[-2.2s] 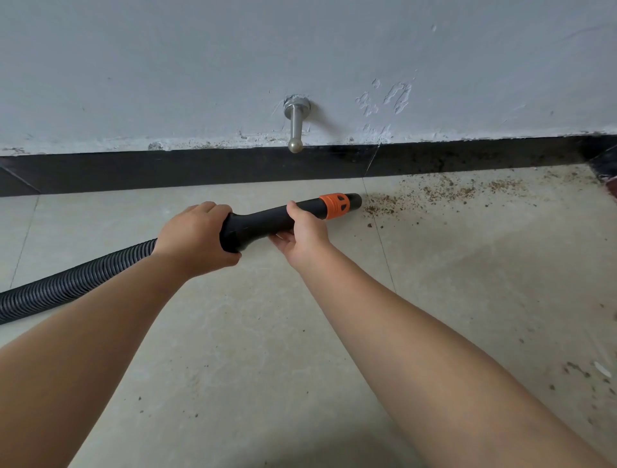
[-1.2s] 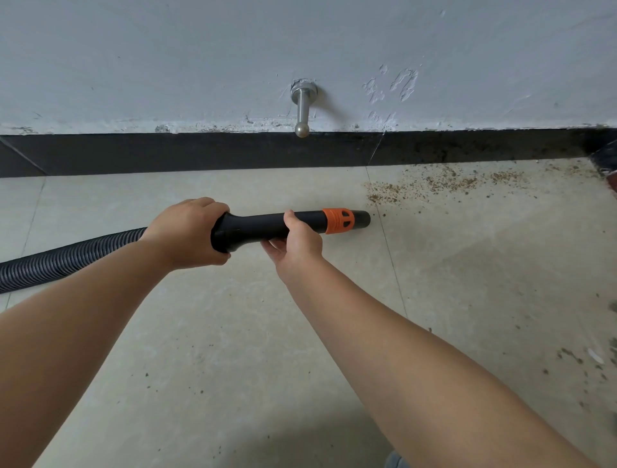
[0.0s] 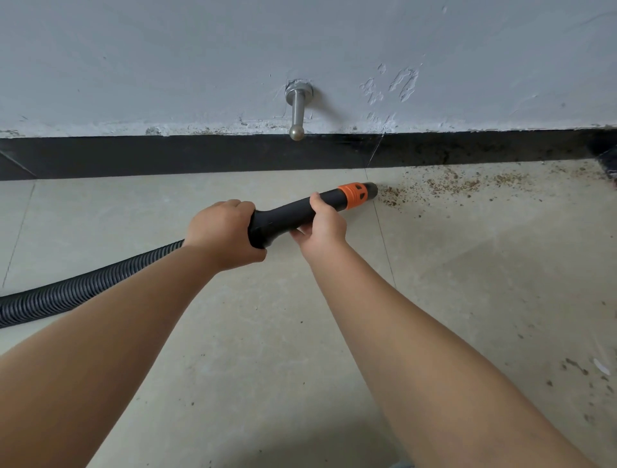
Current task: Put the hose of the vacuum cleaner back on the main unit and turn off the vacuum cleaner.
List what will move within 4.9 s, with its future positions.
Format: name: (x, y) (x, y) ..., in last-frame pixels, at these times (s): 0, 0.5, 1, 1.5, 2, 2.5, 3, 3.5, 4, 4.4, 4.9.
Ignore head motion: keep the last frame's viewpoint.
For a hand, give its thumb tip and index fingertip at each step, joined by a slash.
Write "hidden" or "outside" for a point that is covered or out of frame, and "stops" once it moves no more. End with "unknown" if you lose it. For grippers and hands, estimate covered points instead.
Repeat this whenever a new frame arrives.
black vacuum hose with orange-collared nozzle: (283, 218) (276, 221) (275, 203) (294, 195) (302, 200) (302, 200) (295, 217) (328, 221) (322, 216) (335, 209) (259, 226)
left hand: (266, 239)/(252, 222) (255, 244)/(239, 231) (257, 227)/(240, 214) (274, 217)/(259, 197) (279, 220)/(267, 199) (281, 224)/(265, 201) (270, 239)/(262, 214) (306, 237)/(297, 216) (302, 236)/(288, 215) (317, 228)/(301, 205) (236, 256)/(226, 231)
right hand: (304, 195)/(310, 209) (292, 196)/(300, 207) (290, 178)/(298, 189) (318, 170)/(315, 186) (322, 176)/(324, 192) (320, 176)/(326, 191) (320, 195)/(322, 209) (352, 201)/(352, 219) (345, 192)/(344, 208) (355, 183)/(354, 198) (283, 199)/(286, 211)

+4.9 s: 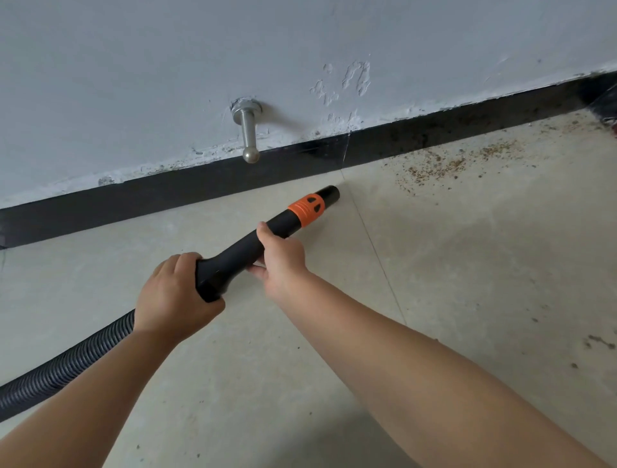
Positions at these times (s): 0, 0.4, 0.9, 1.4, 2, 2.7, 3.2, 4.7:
black vacuum hose with orange-collared nozzle: (235, 258) (262, 223) (312, 205) (343, 193) (410, 181) (481, 160) (523, 149) (580, 134)
left hand: (217, 293)/(201, 269) (245, 250)/(225, 228) (301, 221)/(282, 203) (335, 218)/(319, 198) (406, 207)/(393, 185) (482, 177)/(472, 158) (524, 165)/(514, 145) (574, 157)/(566, 133)
right hand: (254, 225)/(262, 234) (278, 190)/(287, 205) (328, 174)/(336, 187) (361, 163)/(367, 180) (427, 151)/(425, 170) (495, 135)/(486, 151) (534, 125)/(520, 141) (595, 113)/(578, 127)

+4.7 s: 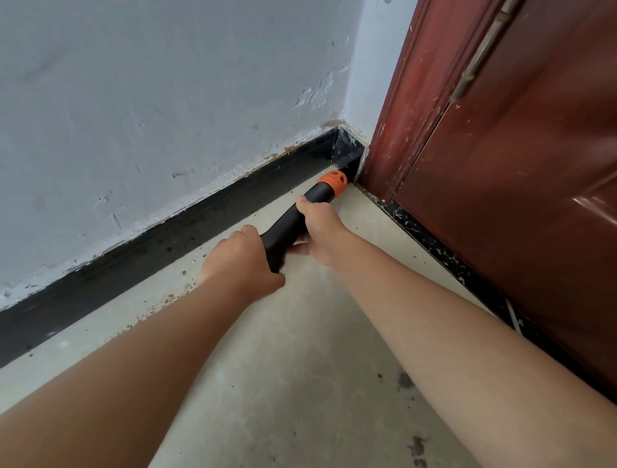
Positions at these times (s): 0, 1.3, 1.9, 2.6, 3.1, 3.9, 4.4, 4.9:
black vacuum hose with orange-collared nozzle: (284, 231) (269, 258) (293, 244) (204, 270) (214, 268) outside (26, 378) (145, 297)
left hand: (279, 268)/(253, 246) (261, 299)/(233, 281) (282, 279)/(258, 258) (196, 310)/(160, 296) (199, 308)/(167, 291) outside outside (120, 347)/(90, 324)
right hand: (293, 201)/(299, 209) (279, 225)/(281, 232) (300, 212)/(298, 220) (217, 233)/(231, 242) (224, 235)/(234, 245) outside (38, 342)/(72, 335) (159, 263)/(182, 265)

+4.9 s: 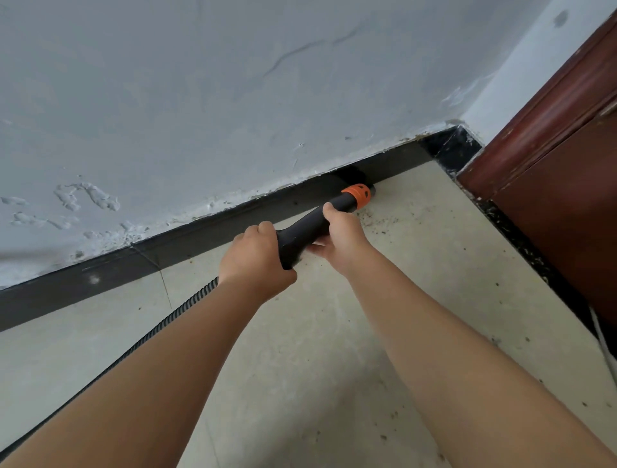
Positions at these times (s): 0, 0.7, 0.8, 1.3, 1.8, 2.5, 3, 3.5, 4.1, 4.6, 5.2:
black vacuum hose with orange-collared nozzle: (304, 231) (163, 300) (122, 318) outside (125, 326) (221, 278) outside outside (10, 387) (119, 332) (195, 298)
left hand: (287, 263)/(272, 240) (148, 341)/(128, 304) (105, 362)/(83, 322) outside (92, 366)/(72, 333) (196, 302)/(179, 274) outside outside outside (67, 372)/(58, 334) (161, 333)/(149, 300)
right hand: (319, 206)/(321, 215) (184, 268)/(202, 267) (144, 283)/(170, 281) outside/(34, 364) (141, 296)/(151, 297) (234, 250)/(245, 254) outside/(45, 379) outside (24, 367)/(42, 361) (130, 311)/(155, 312) (210, 276)/(230, 283)

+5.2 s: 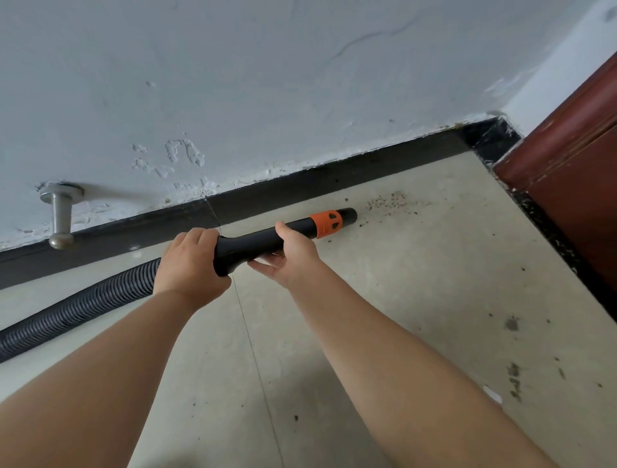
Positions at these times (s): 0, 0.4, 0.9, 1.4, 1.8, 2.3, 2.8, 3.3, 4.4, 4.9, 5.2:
black vacuum hose with orange-collared nozzle: (253, 244) (306, 230) (361, 220) (384, 218) (429, 218) (401, 231) (285, 245) (202, 259) (186, 282) (190, 286) (100, 335)
left hand: (226, 268)/(218, 241) (287, 250)/(274, 229) (349, 239)/(333, 219) (371, 236)/(355, 215) (416, 238)/(401, 214) (390, 251)/(376, 234) (268, 273)/(257, 253) (178, 291)/(175, 253) (160, 312)/(157, 286) (169, 318)/(159, 292) (82, 373)/(64, 348)
right hand: (267, 226)/(280, 238) (320, 209)/(326, 222) (373, 197)/(376, 211) (397, 195)/(397, 211) (442, 193)/(440, 210) (419, 205)/(418, 222) (308, 216)/(313, 234) (222, 235)/(236, 248) (204, 261)/(220, 269) (205, 262)/(218, 272) (120, 301)/(142, 308)

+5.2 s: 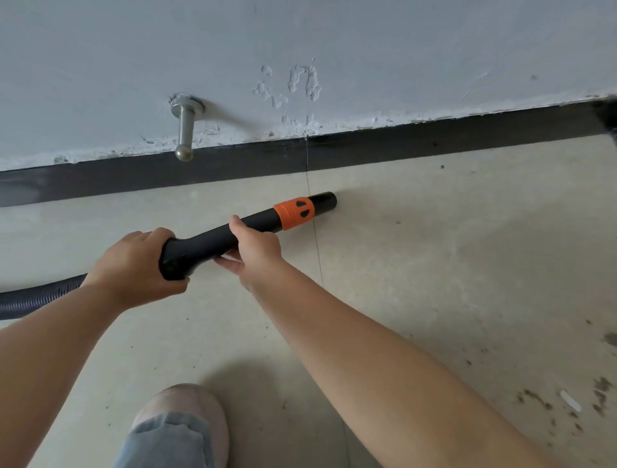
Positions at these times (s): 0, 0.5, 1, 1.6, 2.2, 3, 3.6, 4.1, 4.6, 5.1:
black vacuum hose with orange-collared nozzle: (203, 246) (332, 201) (424, 186) (484, 225) (526, 222) (586, 264) (555, 214) (417, 146) hidden hidden
left hand: (185, 275)/(174, 250) (312, 227)/(298, 204) (406, 216)/(389, 193) (445, 241)/(450, 219) (495, 241)/(492, 215) (562, 282)/(559, 253) (537, 237)/(526, 209) (381, 190)/(365, 145) unknown
right hand: (225, 219)/(236, 231) (354, 174)/(354, 192) (446, 156)/(441, 177) (524, 210)/(509, 228) (588, 197)/(561, 218) outside (599, 181)/(572, 201) (460, 94)/(460, 142) unknown

